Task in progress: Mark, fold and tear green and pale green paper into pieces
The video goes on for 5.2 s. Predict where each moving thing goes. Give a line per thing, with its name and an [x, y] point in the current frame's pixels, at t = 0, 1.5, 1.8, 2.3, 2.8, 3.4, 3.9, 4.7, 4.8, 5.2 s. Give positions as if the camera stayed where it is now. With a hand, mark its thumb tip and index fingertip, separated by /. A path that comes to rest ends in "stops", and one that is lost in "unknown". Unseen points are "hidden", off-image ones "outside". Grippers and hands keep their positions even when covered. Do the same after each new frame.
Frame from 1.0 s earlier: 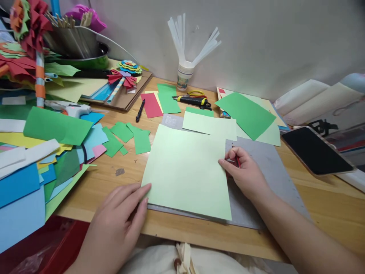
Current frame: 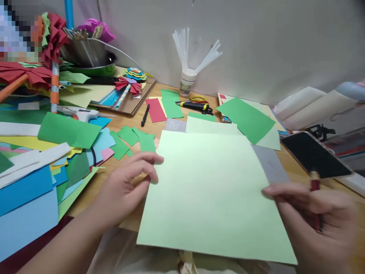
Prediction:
large pale green paper sheet: [210, 189] [201, 172] [203, 175] [204, 175] [205, 175] [193, 173] stops
red pencil: [315, 198] [245, 158] [246, 161] [246, 162] [246, 162] [246, 161] [246, 161] [242, 159] stops
left hand: [146, 176]/[154, 184] [144, 222]/[155, 208] [142, 224]/[155, 208] [143, 222]/[154, 205] [143, 221]/[151, 207] [144, 221]/[152, 207] [140, 222]/[154, 208] [148, 218]/[157, 202] stops
right hand: [270, 200]/[300, 208] [222, 162]/[236, 157] [221, 166]/[238, 160] stops

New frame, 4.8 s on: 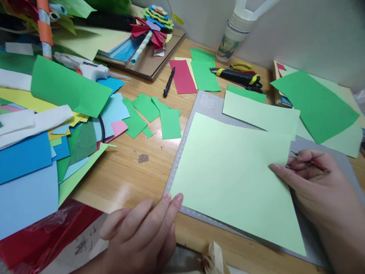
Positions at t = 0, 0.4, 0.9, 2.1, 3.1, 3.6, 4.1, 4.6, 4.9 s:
large pale green paper sheet: [237, 175] [234, 174] [223, 171] stops
red pencil: [315, 164] [315, 164] [335, 166] [262, 241] [260, 241] [264, 184] [210, 121] [205, 140] [204, 142]
left hand: [167, 219]/[180, 201] [169, 216]/[181, 199] [170, 218]/[180, 202] [204, 205]/[222, 208] [202, 205]/[221, 208] [203, 200]/[200, 181] [200, 196]/[199, 174] [199, 192]/[195, 168] [200, 193]/[196, 168]
right hand: [269, 166]/[297, 159] [269, 167]/[299, 159] [308, 159]/[317, 159] [237, 231]/[243, 234] [235, 228]/[239, 237] [248, 181]/[251, 193] [196, 126]/[200, 128] [195, 148]/[195, 146] [194, 151]/[193, 149]

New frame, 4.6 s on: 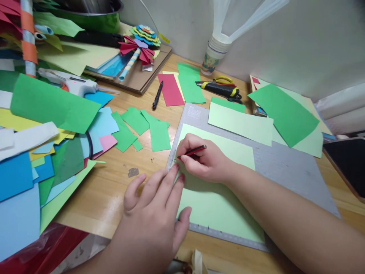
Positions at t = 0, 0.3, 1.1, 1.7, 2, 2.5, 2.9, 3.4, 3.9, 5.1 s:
large pale green paper sheet: [216, 190] [216, 190] [216, 190] [216, 190] [216, 190] [216, 190] [216, 190] [216, 190] [216, 190] [230, 185]
red pencil: [192, 152] [191, 154] [191, 155] [190, 155] [212, 131] [283, 115] [302, 236] [290, 233] [289, 234] [303, 226]
left hand: [189, 203]/[185, 179] [190, 204]/[185, 179] [189, 203]/[184, 179] [186, 205]/[185, 180] [170, 204]/[175, 184] [160, 220]/[155, 186] [184, 211]/[179, 182] [188, 165]/[184, 152] [204, 157]/[194, 146] [201, 191]/[191, 171]
right hand: [184, 160]/[183, 158] [183, 163]/[182, 162] [183, 163]/[182, 163] [183, 163]/[182, 163] [197, 132]/[198, 136] [251, 103]/[243, 109] [273, 218]/[255, 216] [273, 220]/[254, 218] [272, 221]/[252, 219] [281, 210]/[262, 198]

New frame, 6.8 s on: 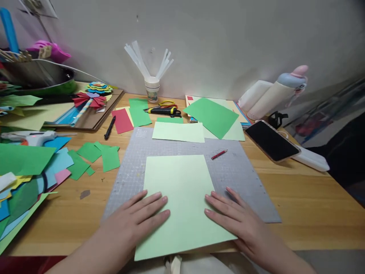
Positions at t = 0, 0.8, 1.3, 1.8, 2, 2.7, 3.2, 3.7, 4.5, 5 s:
large pale green paper sheet: [181, 199] [186, 180] [182, 176] stops
left hand: [143, 231]/[174, 216] [156, 186]/[147, 198] [154, 170]/[150, 173] [155, 171]/[150, 172] [153, 169]/[150, 171] [151, 168]/[150, 169] [151, 167]/[151, 168] [145, 163]/[149, 164] stops
right hand: [235, 224]/[204, 212] [175, 218]/[157, 199] [168, 200]/[149, 192] [161, 215]/[148, 203] [160, 215]/[148, 201] [155, 219]/[145, 205] [156, 221]/[145, 204] stops

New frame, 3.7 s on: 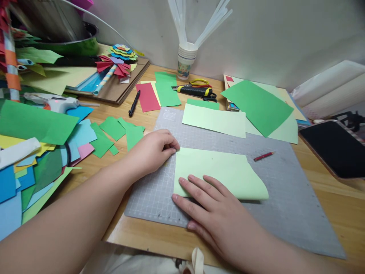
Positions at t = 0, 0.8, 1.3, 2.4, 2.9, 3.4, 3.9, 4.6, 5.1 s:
left hand: [174, 149]/[178, 152] [174, 149]/[178, 152] [174, 149]/[178, 152] [181, 157]/[178, 151] [181, 157]/[178, 151] [181, 156]/[178, 151] [182, 154]/[177, 149] [209, 187]/[213, 174] [257, 268]/[251, 203]
right hand: [188, 219]/[174, 199] [189, 219]/[173, 199] [189, 220]/[174, 200] [191, 218]/[177, 199] [182, 226]/[175, 202] [209, 217]/[202, 204] [256, 218]/[239, 206] [275, 210]/[263, 214] [243, 211]/[237, 175]

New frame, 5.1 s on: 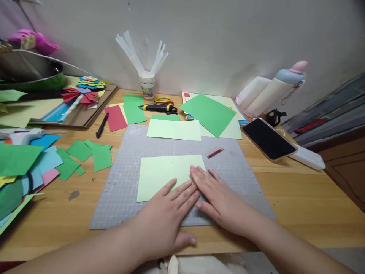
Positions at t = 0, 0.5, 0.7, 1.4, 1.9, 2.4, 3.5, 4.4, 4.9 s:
large pale green paper sheet: [172, 175] [173, 176] [172, 177] [176, 176] [178, 176] [188, 144] [172, 181] [172, 163] [172, 161]
left hand: [201, 246]/[201, 195] [152, 225]/[159, 202] [135, 226]/[147, 204] [158, 182]/[154, 163] [167, 177]/[169, 164] [167, 148]/[163, 147] [140, 200]/[140, 177] [150, 170]/[147, 151] [169, 187]/[177, 175]
right hand: [196, 204]/[190, 174] [200, 210]/[196, 177] [200, 210]/[196, 177] [195, 179]/[195, 163] [207, 155]/[204, 148] [220, 146]/[219, 148] [215, 192]/[188, 180] [198, 168]/[207, 174] [194, 181]/[190, 165]

